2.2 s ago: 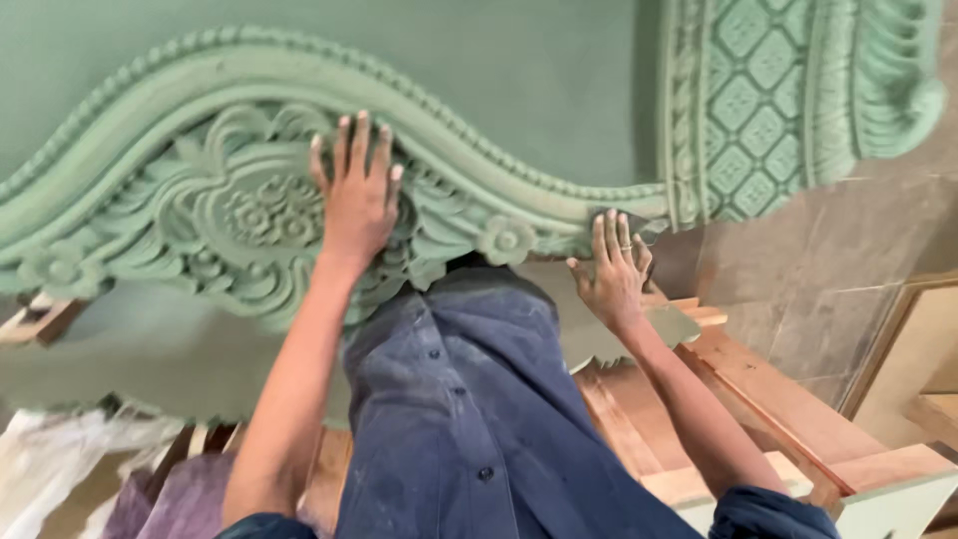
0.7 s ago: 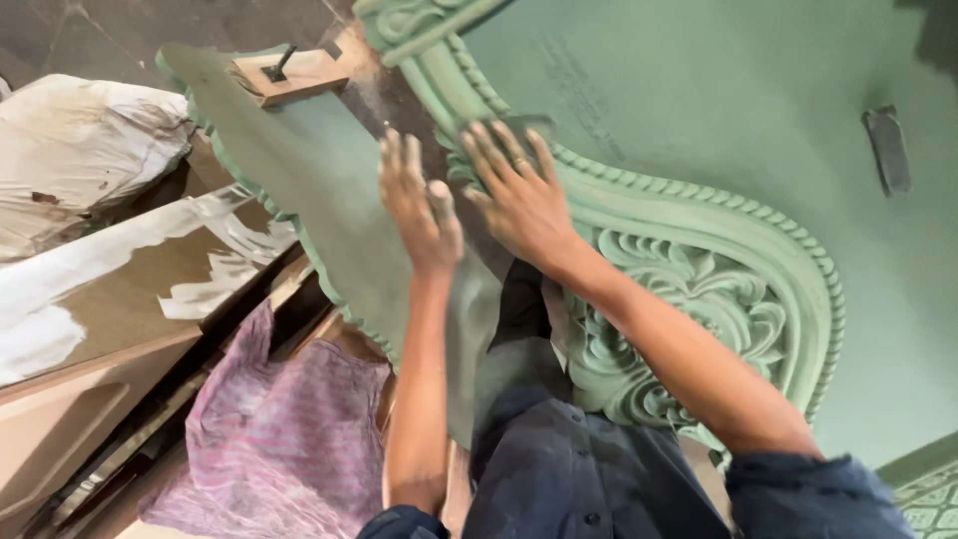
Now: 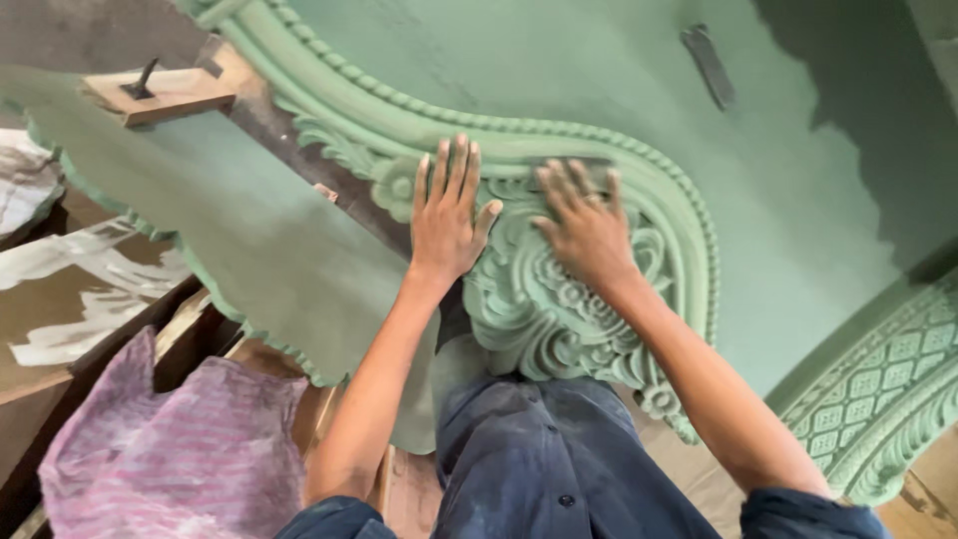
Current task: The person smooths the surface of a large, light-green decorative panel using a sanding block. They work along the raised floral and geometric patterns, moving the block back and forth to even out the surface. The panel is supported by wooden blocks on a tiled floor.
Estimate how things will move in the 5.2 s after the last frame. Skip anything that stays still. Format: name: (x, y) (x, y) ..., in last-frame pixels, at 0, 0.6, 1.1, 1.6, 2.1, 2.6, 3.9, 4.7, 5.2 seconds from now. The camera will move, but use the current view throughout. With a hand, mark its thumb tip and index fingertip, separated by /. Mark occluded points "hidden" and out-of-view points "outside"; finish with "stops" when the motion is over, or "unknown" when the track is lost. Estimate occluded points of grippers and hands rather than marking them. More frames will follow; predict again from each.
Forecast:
dark gray sanding block: (576, 174) (559, 162) (317, 45) (277, 26) (464, 163) (629, 166) (660, 275) (700, 436) (717, 478)
left hand: (503, 203)/(475, 147) (445, 196)/(409, 148) (313, 280)/(279, 238) (262, 254)/(239, 210) (416, 206)/(403, 137) (505, 213)/(504, 147) (616, 244)/(640, 191) (644, 384)/(671, 338) (646, 422)/(674, 380)
right hand: (543, 225)/(550, 176) (516, 201)/(524, 152) (260, 97)/(261, 33) (250, 104)/(245, 31) (440, 224)/(435, 166) (566, 201)/(594, 161) (609, 256)/(655, 258) (667, 400)/(703, 409) (680, 440)/(721, 453)

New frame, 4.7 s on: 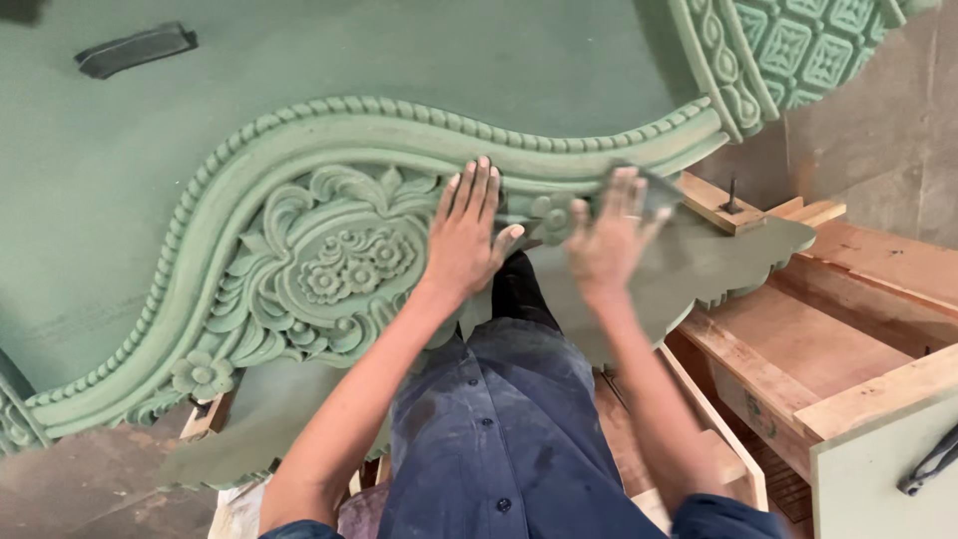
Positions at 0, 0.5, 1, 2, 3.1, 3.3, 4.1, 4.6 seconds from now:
dark gray sanding block: (641, 190) (724, 190) (660, 211) (479, 178) (252, 134) (211, 207) (113, 379) (141, 381)
left hand: (520, 229)/(492, 171) (580, 240)/(555, 185) (597, 238)/(573, 186) (477, 242)/(442, 202) (211, 290)/(178, 259) (173, 323)/(147, 295) (147, 478)/(142, 452) (200, 491)/(197, 471)
right hand: (574, 203)/(617, 166) (647, 205)/(694, 169) (617, 219)/(644, 181) (453, 216)/(450, 169) (244, 196)/(223, 143) (208, 260)/(183, 211) (150, 404)/(112, 400) (179, 380)/(144, 397)

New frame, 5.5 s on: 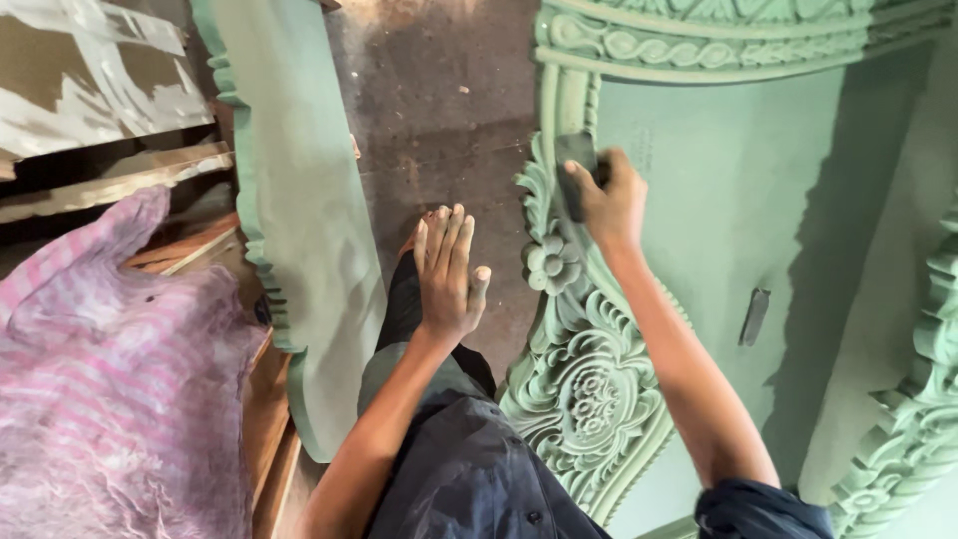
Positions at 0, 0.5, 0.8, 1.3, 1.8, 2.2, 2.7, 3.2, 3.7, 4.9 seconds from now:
dark gray sanding block: (576, 165) (558, 182) (571, 193) (609, 219) (625, 222) (649, 248) (684, 300) (664, 327) (625, 394) (575, 444)
left hand: (485, 268)/(468, 220) (499, 265)/(478, 217) (507, 268)/(482, 215) (581, 252)/(559, 198) (591, 255)/(594, 204) (593, 259)/(601, 212) (590, 204)/(606, 159) (600, 163)/(621, 113) (631, 146)/(645, 87) unknown
right hand: (565, 162)/(592, 168) (545, 185)/(569, 201) (555, 193)/(577, 201) (590, 204)/(612, 213) (610, 219)/(629, 222) (633, 253)/(650, 255) (674, 272)/(689, 272) (652, 322)/(660, 333) (623, 381)/(629, 385) (563, 425)/(603, 438)

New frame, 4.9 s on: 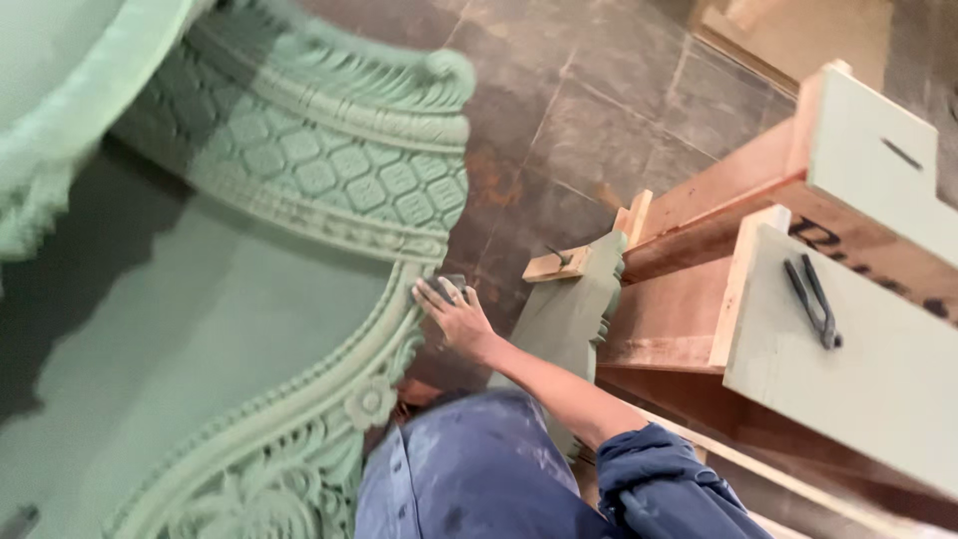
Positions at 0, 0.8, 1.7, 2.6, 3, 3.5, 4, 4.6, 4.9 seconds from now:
dark gray sanding block: (446, 287) (420, 295) (416, 304) (398, 314) (394, 320) (389, 325) (381, 334) (395, 311) (409, 305)
right hand: (442, 322)/(412, 283) (427, 332)/(395, 297) (423, 342)/(392, 302) (411, 335)/(374, 306) (412, 335)/(376, 314) (405, 350)/(373, 322) (404, 345)/(370, 318) (429, 336)/(383, 308) (451, 330)/(409, 315)

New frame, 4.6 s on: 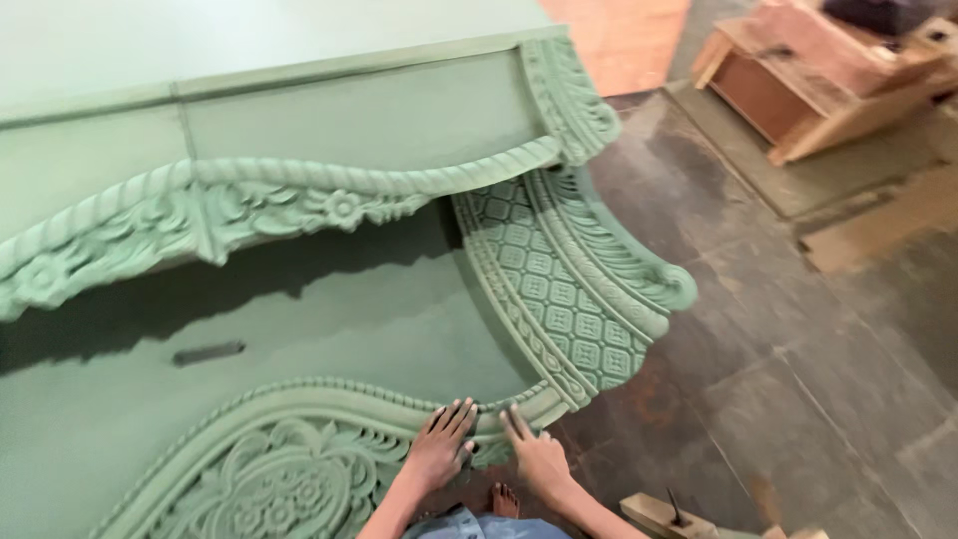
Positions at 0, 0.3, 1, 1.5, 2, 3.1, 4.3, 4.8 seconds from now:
dark gray sanding block: (516, 419) (528, 423) (459, 352) (396, 396) (376, 415) (461, 445) (563, 381) (547, 401)
left hand: (472, 446)/(473, 407) (492, 443)/(483, 408) (463, 333)/(469, 325) (386, 380)/(416, 368) (365, 407)/(381, 373) (458, 447)/(476, 439) (495, 444)/(485, 428) (496, 440)/(486, 421)
right hand: (528, 459)/(510, 410) (548, 468)/(524, 430) (503, 370)/(486, 340) (515, 405)/(524, 337) (632, 368)/(613, 330) (458, 455)/(444, 423) (560, 406)/(547, 371) (542, 421)/(532, 383)

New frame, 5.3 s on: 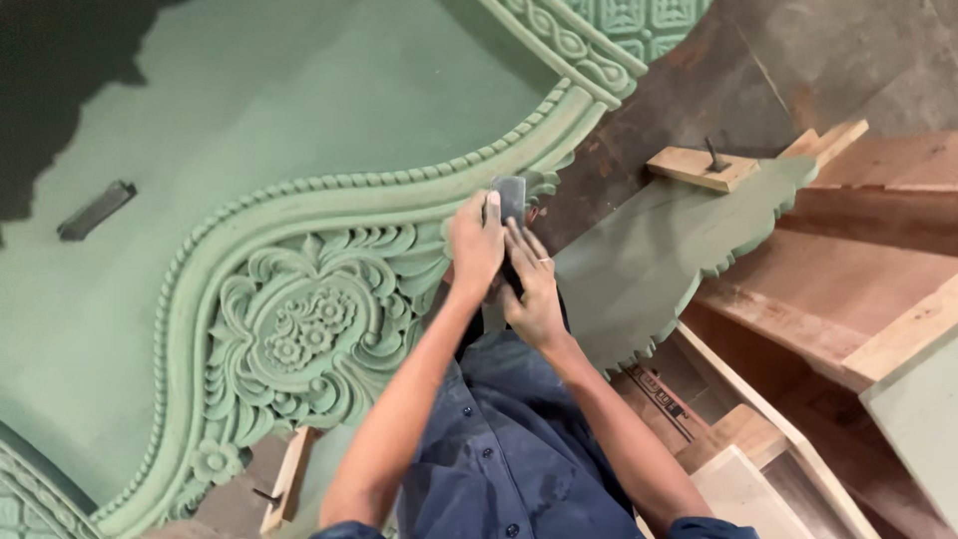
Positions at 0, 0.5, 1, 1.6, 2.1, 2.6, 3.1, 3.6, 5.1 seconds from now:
dark gray sanding block: (509, 202) (528, 201) (515, 200) (522, 205) (538, 184) (523, 212) (530, 207) stops
left hand: (496, 195)/(497, 205) (527, 199)/(513, 189) (522, 208)/(504, 198) (534, 215)/(521, 206) (528, 201)/(525, 189) (531, 214)/(525, 199) (519, 217)/(519, 206) (519, 211)/(522, 200) (513, 219)/(512, 213)
right hand: (503, 279)/(509, 231) (569, 226)/(565, 212) (580, 226)/(576, 217) (568, 219)/(556, 213) (573, 238)/(555, 232) (577, 243)/(561, 238) (572, 235)/(556, 229) (552, 225)/(537, 220) (545, 224)/(530, 225)

